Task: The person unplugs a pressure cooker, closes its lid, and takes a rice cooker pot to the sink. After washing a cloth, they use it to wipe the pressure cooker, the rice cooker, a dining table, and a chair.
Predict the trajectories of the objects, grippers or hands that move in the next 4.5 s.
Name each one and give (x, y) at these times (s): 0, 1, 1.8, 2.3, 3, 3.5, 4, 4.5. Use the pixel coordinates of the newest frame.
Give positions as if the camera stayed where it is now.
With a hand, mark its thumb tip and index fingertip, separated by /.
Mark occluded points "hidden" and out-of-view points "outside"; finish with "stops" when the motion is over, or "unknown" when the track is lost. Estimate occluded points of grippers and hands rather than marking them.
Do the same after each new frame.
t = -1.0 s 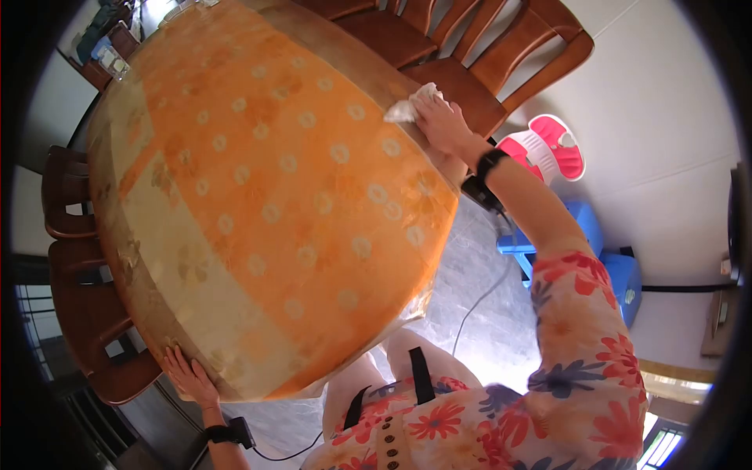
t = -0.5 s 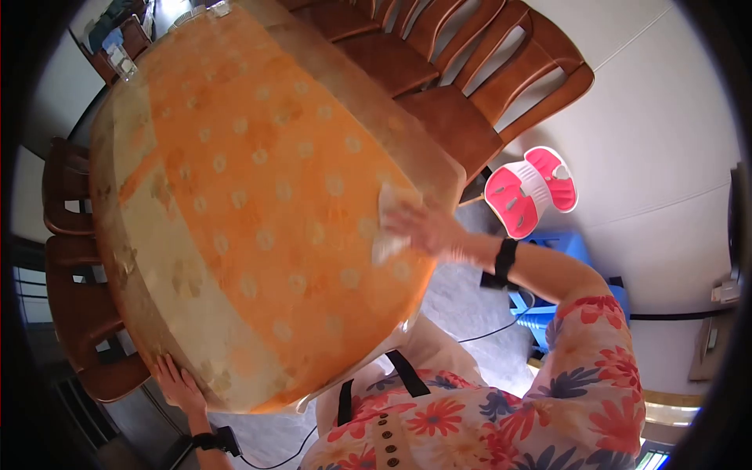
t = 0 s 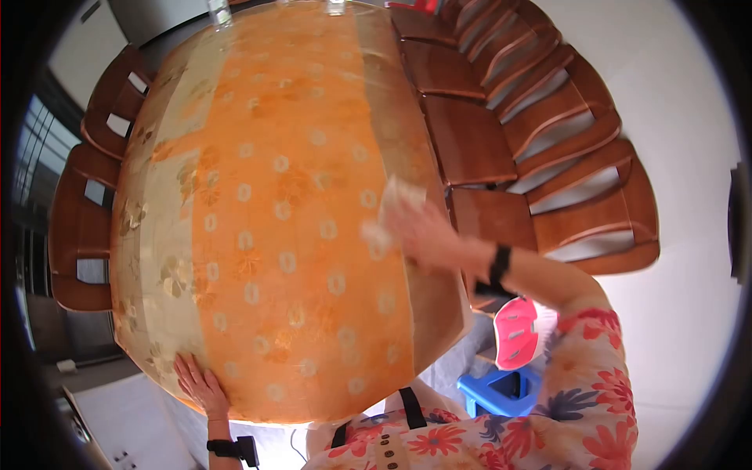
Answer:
white wiping cloth: (392, 213) (194, 147) (129, 225) (196, 391) (375, 378) (443, 362) (460, 281) (380, 244)
left hand: (204, 371)/(186, 354) (144, 250)/(136, 239) (123, 314)/(116, 303) (143, 404)/(133, 393) (229, 378)/(215, 366) (188, 398)/(175, 387) (298, 320)/(289, 304) (298, 266)/(287, 251)
right hand: (410, 237)/(391, 215) (201, 144)/(195, 146) (138, 231)/(130, 231) (206, 409)/(195, 395) (381, 394)/(370, 384) (450, 358)/(453, 350) (461, 275)/(466, 273) (389, 242)/(388, 238)

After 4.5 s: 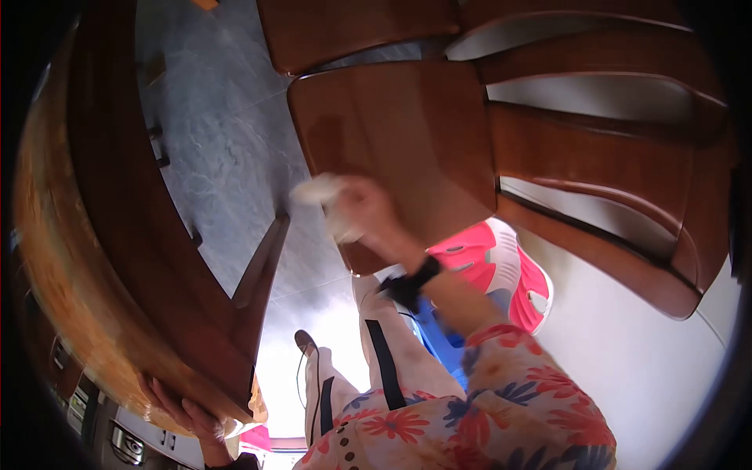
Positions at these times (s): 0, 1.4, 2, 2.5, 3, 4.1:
white wiping cloth: (328, 203) (249, 119) (471, 200) (429, 290) (301, 441) outside
left hand: (183, 404)/(150, 377) (150, 342)/(132, 319) (216, 394)/(188, 374) (225, 440)/(192, 420) outside outside
right hand: (347, 192)/(344, 180) (266, 130)/(254, 126) (478, 212)/(474, 199) (444, 296)/(442, 283) (306, 441)/(296, 435) outside

